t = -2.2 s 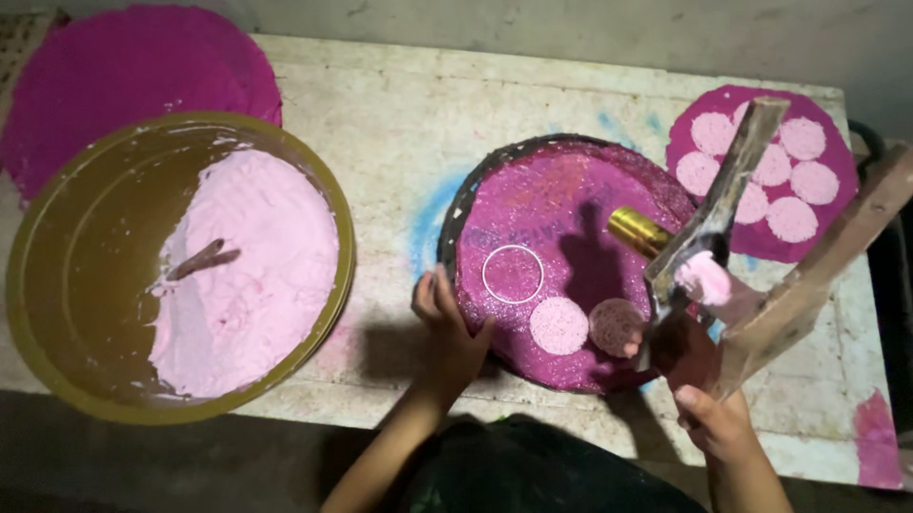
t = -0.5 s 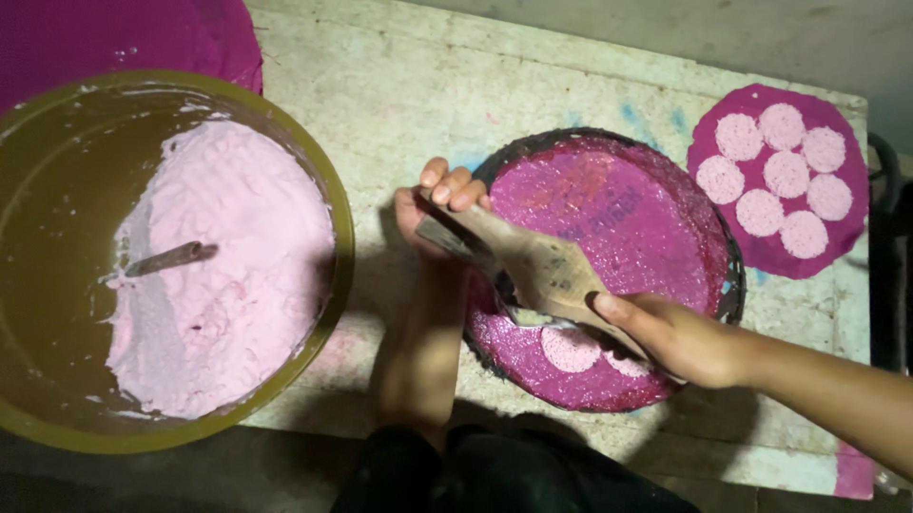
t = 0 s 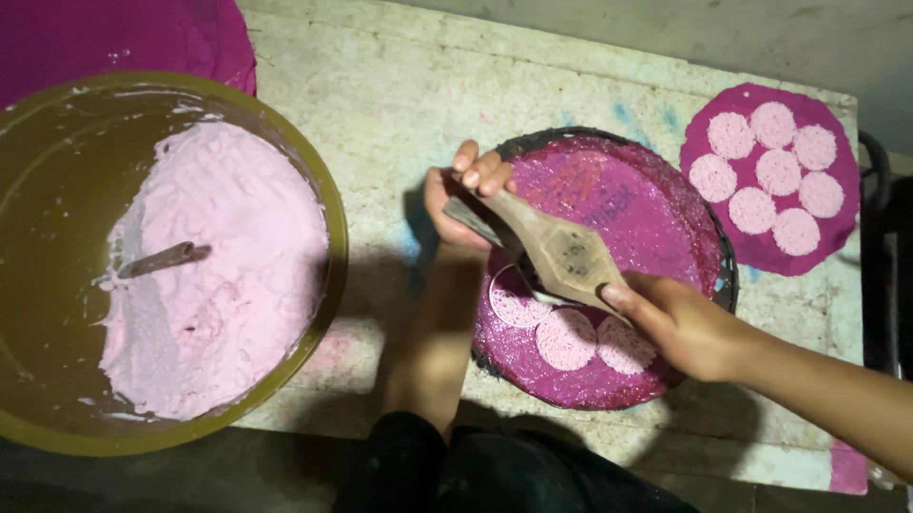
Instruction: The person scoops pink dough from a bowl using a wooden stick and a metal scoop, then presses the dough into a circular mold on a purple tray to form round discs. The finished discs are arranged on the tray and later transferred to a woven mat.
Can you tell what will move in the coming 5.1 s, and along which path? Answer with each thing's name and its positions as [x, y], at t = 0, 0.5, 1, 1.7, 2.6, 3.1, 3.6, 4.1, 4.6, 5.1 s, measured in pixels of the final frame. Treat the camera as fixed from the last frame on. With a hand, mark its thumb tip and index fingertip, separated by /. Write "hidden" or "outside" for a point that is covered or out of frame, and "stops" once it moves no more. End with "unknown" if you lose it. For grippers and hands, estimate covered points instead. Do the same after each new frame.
wooden dough press with brass cylinder: [556, 261] [558, 271] [552, 257] [727, 259] [585, 243] [526, 214] [531, 192] [547, 199] [529, 187] [684, 210]
white ring mold: [519, 296] [519, 296] [519, 296] [535, 290] [521, 232] [521, 232] [521, 232] [521, 232] [521, 232] [527, 223]
left hand: [435, 163]/[458, 166] [449, 188]/[465, 182] [444, 166]/[463, 168] [532, 327]/[542, 235] [443, 136]/[508, 120] [393, 141]/[415, 159] [411, 115]/[427, 133] [430, 127]/[442, 139] [412, 102]/[433, 117] [540, 246]/[510, 184]
right hand: [609, 287]/[608, 284] [608, 291]/[611, 330] [595, 278]/[590, 278] [782, 359]/[704, 301] [638, 261]/[616, 301] [567, 221]/[579, 258] [573, 206]/[588, 223] [582, 204]/[604, 237] [571, 201]/[574, 214] [734, 285]/[668, 265]

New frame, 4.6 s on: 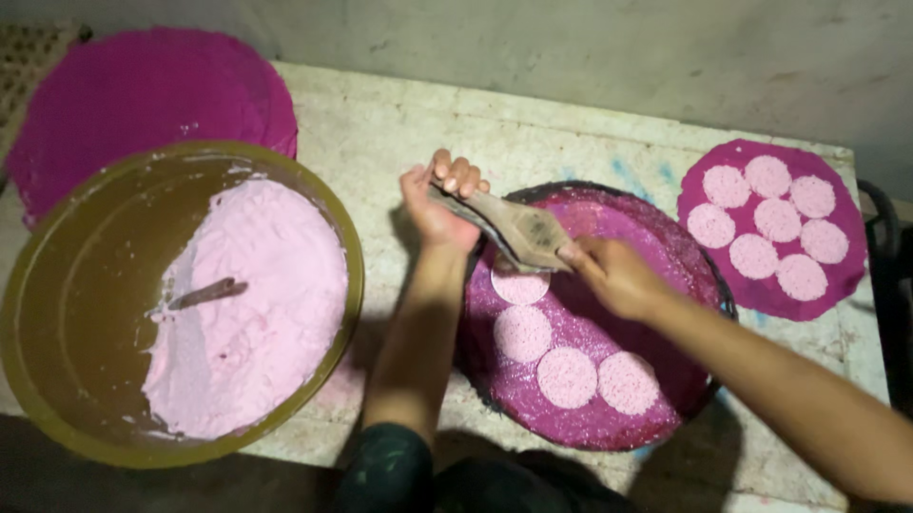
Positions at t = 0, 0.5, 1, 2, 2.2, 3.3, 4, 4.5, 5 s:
wooden dough press with brass cylinder: [525, 235] [669, 255] [842, 364] outside outside outside outside outside [50, 395]
white ring mold: [519, 276] [527, 269] [562, 234] [571, 222] stops
wooden-handled dough spatula: [205, 295] [205, 295] [205, 295] [205, 295] [205, 295] hidden [112, 351] [36, 373] [125, 378]
left hand: [420, 163]/[438, 175] [541, 291]/[511, 234] [583, 269]/[560, 201] outside outside outside outside outside [79, 397]/[38, 345]
right hand: [564, 247]/[570, 260] [718, 324]/[661, 308] [871, 447]/[785, 390] outside outside [134, 262]/[155, 260] [139, 355]/[155, 350] [40, 406]/[5, 389] [71, 434]/[16, 421]

